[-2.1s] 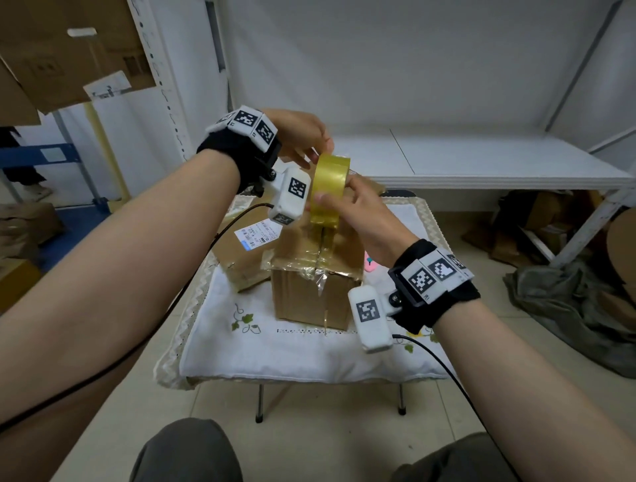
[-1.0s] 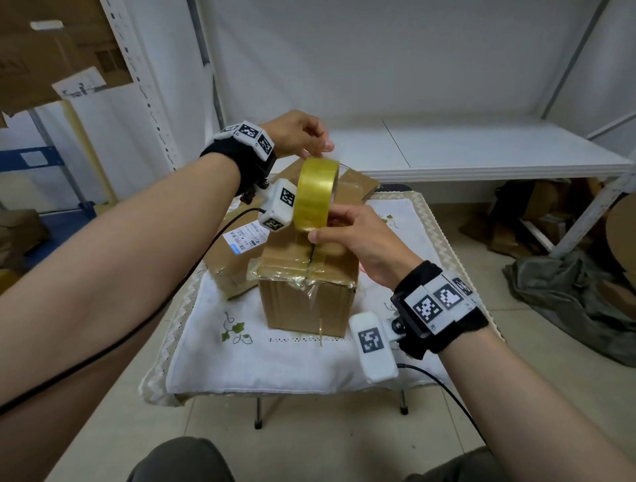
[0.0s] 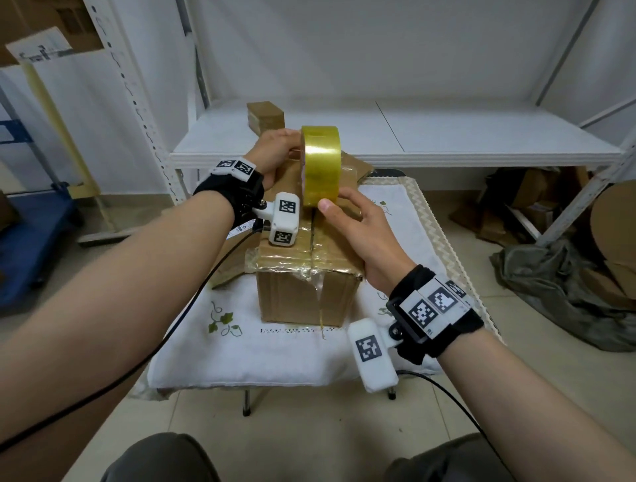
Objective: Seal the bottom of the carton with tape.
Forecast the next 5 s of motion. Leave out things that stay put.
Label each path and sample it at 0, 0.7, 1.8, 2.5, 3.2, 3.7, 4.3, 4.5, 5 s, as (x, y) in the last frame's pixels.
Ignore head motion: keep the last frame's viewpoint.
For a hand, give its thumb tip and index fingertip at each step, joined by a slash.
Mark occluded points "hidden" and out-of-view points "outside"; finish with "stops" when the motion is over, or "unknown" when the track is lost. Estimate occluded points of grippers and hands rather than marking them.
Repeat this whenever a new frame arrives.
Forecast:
brown cardboard carton: (310, 258) (333, 280) (315, 306) stops
yellow tape roll: (321, 165) (328, 157) (317, 180) (312, 187) (307, 191) (307, 192) (309, 193) (314, 206) (320, 202)
left hand: (310, 140)/(314, 147) (277, 148)/(277, 152) (282, 175)/(278, 183) (282, 191)/(278, 191) (278, 198)/(279, 195) (281, 195)/(274, 201) (278, 195)/(276, 209) (282, 194)/(280, 209) (288, 208)/(300, 209)
right hand: (313, 197)/(319, 189) (356, 169)/(339, 173) (340, 180)/(324, 187) (330, 186)/(319, 201) (321, 191)/(313, 193) (316, 204)/(307, 202) (316, 210)/(305, 196) (318, 205)/(309, 199) (333, 180)/(316, 191)

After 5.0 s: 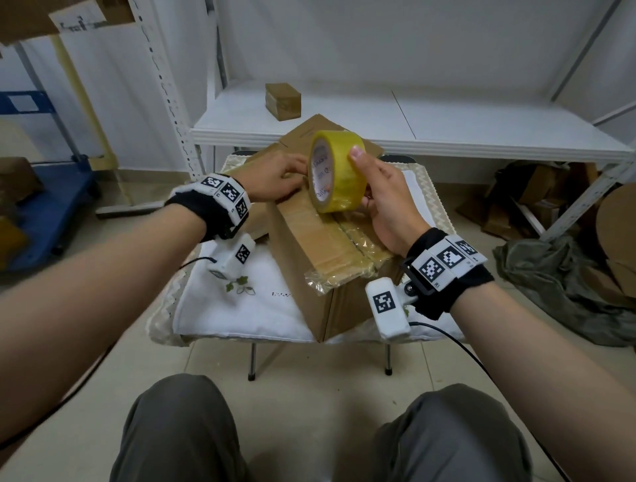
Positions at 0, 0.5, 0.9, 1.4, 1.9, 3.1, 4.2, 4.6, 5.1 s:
brown cardboard carton: (328, 256) (331, 252) (336, 242) (332, 238) (331, 240) (330, 245) stops
yellow tape roll: (337, 171) (342, 173) (341, 151) (329, 167) (350, 168) (368, 174) (362, 177) stops
left hand: (305, 179)/(316, 182) (272, 216)/(323, 180) (274, 217)/(323, 174) (290, 246)/(311, 175) (301, 249)/(309, 170) (302, 248)/(318, 188) (302, 249)/(327, 200) stops
right hand: (350, 151)/(334, 161) (356, 151)/(341, 158) (362, 121)/(342, 130) (331, 187)/(338, 138) (359, 171)/(358, 127) (382, 183)/(388, 131) (364, 168)/(379, 163) (367, 180)/(389, 164) (366, 199)/(382, 150)

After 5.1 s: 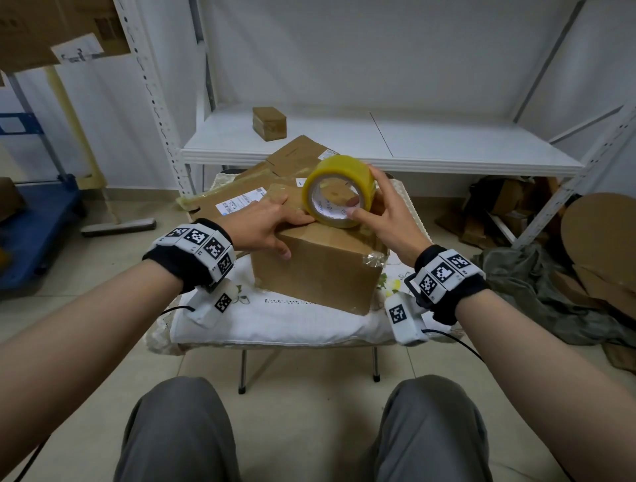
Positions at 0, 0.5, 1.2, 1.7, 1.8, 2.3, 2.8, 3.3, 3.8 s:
yellow tape roll: (338, 191) (355, 194) (358, 192) (355, 192) (358, 192) (357, 192) (363, 190) (383, 194) (380, 196)
left hand: (290, 257)/(312, 215) (289, 257)/(314, 212) (340, 259)/(335, 223) (335, 260)/(334, 223) (334, 260)/(331, 223) (336, 260)/(327, 230) (334, 262)/(328, 227) (333, 262)/(334, 208) (337, 256)/(342, 219)
right hand: (346, 211)/(358, 168) (370, 203)/(371, 155) (363, 212)/(382, 184) (363, 213)/(385, 183) (366, 210)/(383, 178) (358, 215)/(386, 156) (369, 207)/(389, 147) (399, 203)/(399, 150) (385, 214)/(389, 201)

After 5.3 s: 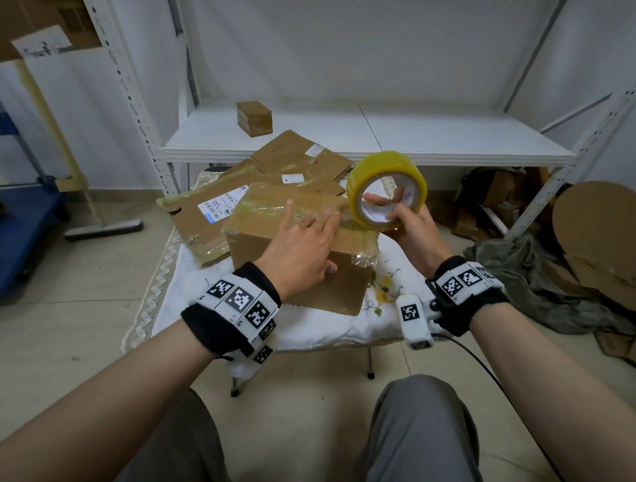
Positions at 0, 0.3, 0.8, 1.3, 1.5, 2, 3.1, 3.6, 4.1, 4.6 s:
yellow tape roll: (387, 191) (382, 191) (372, 190) (389, 192) (404, 201) (395, 198) (389, 195) (414, 202) (422, 222) (409, 242)
left hand: (337, 264)/(337, 208) (339, 282)/(337, 221) (357, 274)/(336, 223) (356, 273)/(339, 202) (357, 273)/(340, 203) (355, 276)/(357, 219) (351, 273)/(359, 224) (352, 271)/(365, 208) (351, 273)/(370, 213) (328, 263)/(356, 190)
right hand: (387, 217)/(381, 196) (374, 213)/(378, 203) (382, 199)/(385, 181) (392, 211)/(396, 187) (406, 222)/(409, 201) (410, 205)/(412, 194) (392, 216)/(394, 206) (418, 221)/(421, 208) (416, 242)/(424, 230) (398, 254)/(401, 242)

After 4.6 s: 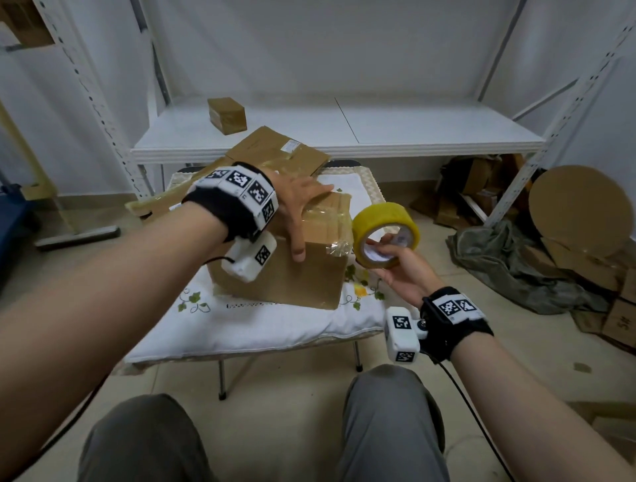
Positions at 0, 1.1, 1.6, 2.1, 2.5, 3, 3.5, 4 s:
brown cardboard carton: (273, 246) (241, 250) (240, 250) (240, 252) (239, 251) (241, 251) (229, 252) (225, 252)
yellow tape roll: (385, 235) (339, 239) stops
small pink cutter: hidden hidden hidden hidden (352, 212) (336, 185) (335, 196) (329, 191)
left hand: (300, 261)/(327, 185) (276, 263)/(298, 193) (272, 262)/(297, 193) (265, 263)/(296, 191) (269, 264)/(297, 193) (302, 262)/(302, 195) (295, 263)/(298, 194) (291, 266)/(295, 194)
right hand: (373, 247)/(377, 235) (343, 254)/(338, 236) (337, 234)/(330, 231) (332, 231)/(330, 224) (352, 225)/(347, 213) (341, 189)/(324, 185) (336, 200)/(321, 192) (331, 194)/(333, 168)

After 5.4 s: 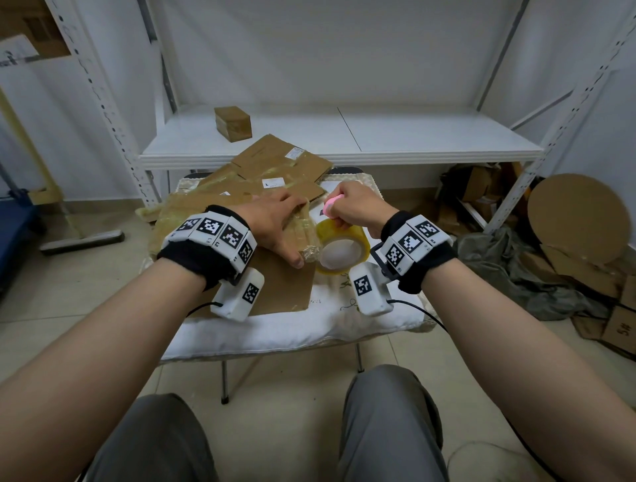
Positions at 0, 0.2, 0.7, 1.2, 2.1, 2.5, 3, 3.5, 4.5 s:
yellow tape roll: (341, 245) (341, 245) (341, 245) (341, 245) (343, 245) (344, 246) (345, 245) (358, 244) (352, 278)
small pink cutter: (332, 204) (323, 214) hidden hidden (344, 201) (344, 204) hidden hidden hidden
left hand: (299, 266)/(304, 198) (299, 265)/(303, 199) (300, 266)/(303, 199) (299, 268)/(302, 200) (322, 270)/(308, 218) (315, 241)/(311, 206) (320, 244)/(312, 207) (312, 249)/(305, 221) (311, 233)/(308, 193)
right hand: (333, 211)/(330, 215) (328, 208)/(332, 208) (323, 213)/(327, 215) (330, 209)/(334, 209) (335, 247)/(330, 221) (333, 246)/(329, 220) (336, 252)/(332, 225) (347, 239)/(364, 227) (314, 229)/(306, 237)

